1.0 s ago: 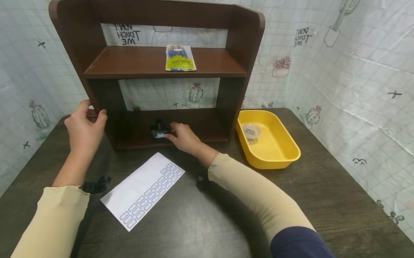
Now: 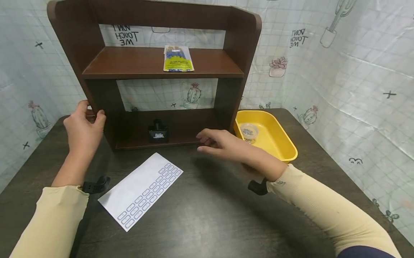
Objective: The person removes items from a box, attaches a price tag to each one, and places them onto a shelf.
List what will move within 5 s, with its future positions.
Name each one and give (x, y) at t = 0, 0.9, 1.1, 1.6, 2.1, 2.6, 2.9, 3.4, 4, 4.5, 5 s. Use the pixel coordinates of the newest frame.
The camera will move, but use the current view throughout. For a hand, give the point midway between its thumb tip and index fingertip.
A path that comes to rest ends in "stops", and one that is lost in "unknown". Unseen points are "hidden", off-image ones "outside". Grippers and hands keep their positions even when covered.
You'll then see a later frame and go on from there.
small clear plastic cup of pins: (249, 133) (249, 133) (249, 133) (249, 133) (248, 127) (252, 123) (236, 138) (208, 167) (202, 172) stops
left hand: (108, 107) (108, 107) (108, 107) (107, 107) (108, 106) (108, 107) (107, 108) (108, 107) (109, 108) (136, 153) (157, 169)
right hand: (205, 145) (255, 120) (255, 124) (254, 131) (256, 125) (257, 122) (242, 138) (215, 166) (208, 171) stops

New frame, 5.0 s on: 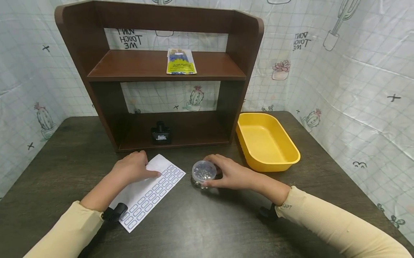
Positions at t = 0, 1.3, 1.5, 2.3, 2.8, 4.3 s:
white sheet of blue-bordered labels: (144, 192) (162, 170) (167, 165) (169, 167) (166, 172) (149, 183)
left hand: (160, 170) (179, 146) (184, 144) (186, 150) (188, 153) (173, 156)
right hand: (210, 172) (202, 148) (201, 147) (198, 142) (196, 149) (214, 154)

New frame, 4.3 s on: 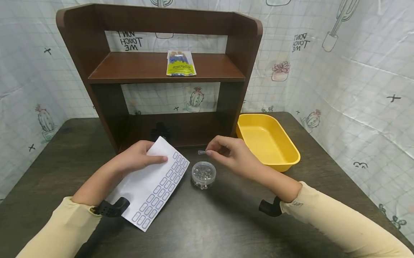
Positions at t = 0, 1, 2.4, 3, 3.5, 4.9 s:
white sheet of blue-bordered labels: (149, 184) (140, 200) stops
small blue-bordered price sticker: (202, 153) (215, 165) (206, 187) (206, 188) (208, 183) (204, 185)
left hand: (174, 157) (165, 166) (212, 171) (212, 175) (212, 175) (210, 171)
right hand: (214, 155) (227, 167) (219, 190) (219, 189) (222, 182) (212, 173)

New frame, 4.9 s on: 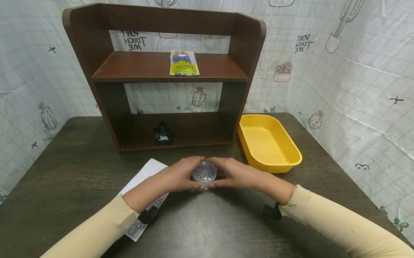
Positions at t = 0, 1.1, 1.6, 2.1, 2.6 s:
small clear plastic cup of pins: (204, 174) (204, 175) (205, 161) (203, 134) (200, 133)
left hand: (212, 171) (116, 110) stops
right hand: (214, 173) (215, 174) (216, 161) (213, 136) (210, 133)

